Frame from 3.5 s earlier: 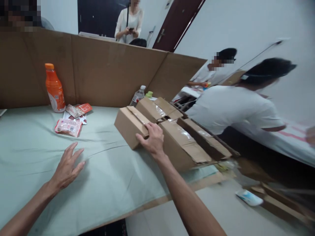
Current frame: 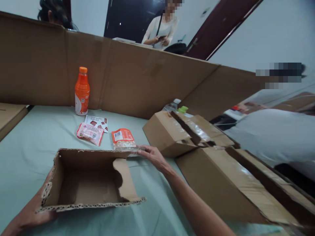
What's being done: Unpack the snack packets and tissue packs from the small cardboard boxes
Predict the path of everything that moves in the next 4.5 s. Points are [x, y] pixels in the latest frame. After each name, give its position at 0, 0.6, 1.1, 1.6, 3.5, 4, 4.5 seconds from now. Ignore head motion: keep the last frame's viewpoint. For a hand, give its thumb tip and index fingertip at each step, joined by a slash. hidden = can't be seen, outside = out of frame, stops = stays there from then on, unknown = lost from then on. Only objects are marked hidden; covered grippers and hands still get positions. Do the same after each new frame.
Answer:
small cardboard box with torn flaps: hidden hidden [97, 179] [97, 187] [105, 187] [99, 186] [99, 193]
orange and beige snack packet: [124, 140] [127, 144] [137, 145] [109, 168] hidden [99, 200] hidden
pink snack packet: [90, 134] [90, 134] [90, 134] [90, 134] [90, 134] [91, 136] [132, 153]
right hand: [137, 151]/[136, 152] [132, 156]/[134, 146] [141, 155]/[142, 149] [126, 183]/[125, 180] [98, 133]/[98, 129] [92, 140]/[95, 137] [143, 177]/[147, 167]

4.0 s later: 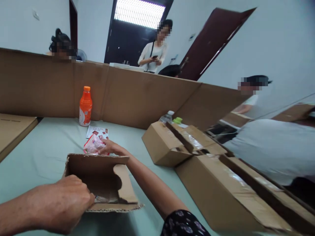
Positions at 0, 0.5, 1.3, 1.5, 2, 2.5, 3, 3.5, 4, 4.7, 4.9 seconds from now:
small cardboard box with torn flaps: [101, 184] [103, 183] [108, 192] [108, 195] [110, 194] [112, 194] [104, 184] [101, 186] [98, 187] [92, 182] [129, 191]
pink snack packet: [94, 144] [123, 148] [95, 194] [95, 194] [95, 194] [95, 194] [95, 194] hidden hidden hidden hidden
white Super Meal packet: [97, 132] [97, 132] [97, 132] [97, 132] [99, 146] [103, 171] [97, 179] [97, 179] hidden hidden hidden
left hand: [71, 213]/[79, 220] [76, 213]/[81, 222] outside/[93, 205] outside/[97, 204] unknown
right hand: [95, 148]/[97, 145] [131, 168]/[134, 161] [103, 166]/[98, 169] [112, 135]/[109, 136] unknown

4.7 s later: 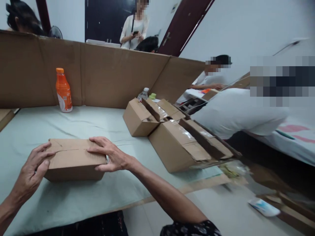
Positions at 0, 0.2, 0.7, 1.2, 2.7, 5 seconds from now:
small cardboard box with torn flaps: [76, 159] [110, 160] [154, 144] stops
left hand: [47, 159]/[54, 154] [72, 159]/[74, 144] [87, 178]/[94, 167] [84, 172]/[90, 162] [46, 196]/[41, 183] outside
right hand: [94, 171]/[86, 151] [127, 174]/[123, 156] [160, 150]/[166, 144] [119, 164]/[116, 157] [117, 207]/[113, 188] [116, 201]/[112, 185]

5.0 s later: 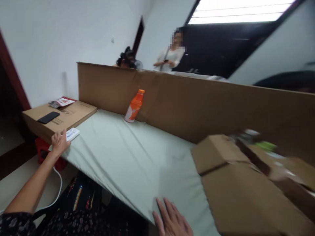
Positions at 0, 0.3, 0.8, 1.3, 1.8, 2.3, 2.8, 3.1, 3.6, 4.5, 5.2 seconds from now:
small cardboard box with torn flaps: [251, 200] [251, 200] [251, 200] [250, 202] [146, 158] [133, 152] [138, 159] [138, 156] [136, 153] [140, 148] [96, 95]
orange and beige snack packet: hidden hidden hidden hidden [146, 154] [146, 154] [146, 154] [129, 155] [149, 131] [144, 118] [144, 118]
pink snack packet: hidden hidden hidden hidden [133, 148] [133, 148] [133, 148] [128, 149] [140, 131] [152, 112] [152, 112]
white Super Meal packet: hidden hidden hidden hidden [137, 140] [137, 140] [137, 140] [131, 142] [150, 115] hidden hidden
left hand: [69, 139]/[66, 132] [98, 141]/[97, 133] [131, 165]/[132, 157] [131, 199]/[142, 186] [117, 157]/[113, 133] [117, 155]/[113, 129] [117, 154]/[117, 135] [118, 154]/[118, 135] [117, 154]/[118, 134] [114, 162]/[115, 136] [92, 108]/[78, 96]
right hand: [155, 213]/[154, 198] [153, 204]/[152, 190] [152, 203]/[154, 187] [267, 198]/[288, 201] [173, 173]/[163, 164] [154, 143]/[144, 142] [159, 163]/[158, 163] [141, 160]/[140, 161] [172, 134]/[164, 138] [162, 122]/[161, 119] [149, 155]/[146, 153]

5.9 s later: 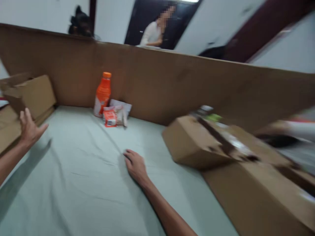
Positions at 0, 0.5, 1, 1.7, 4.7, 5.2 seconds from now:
small cardboard box with taped flaps: [194, 142] [197, 139] [194, 143] outside hidden outside
small cardboard box with clear tape: [261, 200] [261, 200] [261, 200] [261, 200] [261, 200] [242, 199]
left hand: [53, 123]/[29, 107] [111, 232]/[127, 226] outside/[123, 214] [95, 218]/[94, 157] [99, 198]/[101, 176] [113, 225]/[121, 190]
right hand: [126, 160]/[121, 156] [194, 137]/[202, 129] [192, 137]/[190, 131] outside [186, 171]/[184, 161] [262, 199]/[257, 201]

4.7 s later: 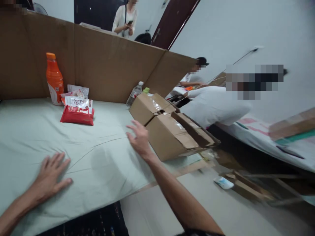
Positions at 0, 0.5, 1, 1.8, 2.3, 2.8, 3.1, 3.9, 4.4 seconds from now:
small cardboard box with clear tape: [170, 136] [159, 140] [84, 168] [65, 154] [60, 149] [62, 152] [52, 158] outside [12, 96]
white Super Meal packet: hidden hidden [76, 161] [105, 83] [74, 108] stops
red and yellow snack packet: hidden hidden [77, 178] [77, 178] [77, 178] [41, 120] [75, 109] [73, 126] [73, 126]
left hand: [69, 179]/[69, 161] [79, 190]/[84, 163] [62, 191]/[51, 145] [48, 180]/[23, 145] [42, 177]/[21, 146] [42, 178]/[21, 145] [33, 185]/[12, 150] [6, 125]/outside [40, 138]/[31, 129]
right hand: [128, 132]/[126, 126] [157, 133]/[156, 135] [101, 171]/[92, 176] [120, 89]/[118, 90] [73, 91]/[72, 93] [74, 112]/[64, 113] [91, 105]/[87, 106] [97, 143]/[96, 139] [100, 137]/[96, 131]

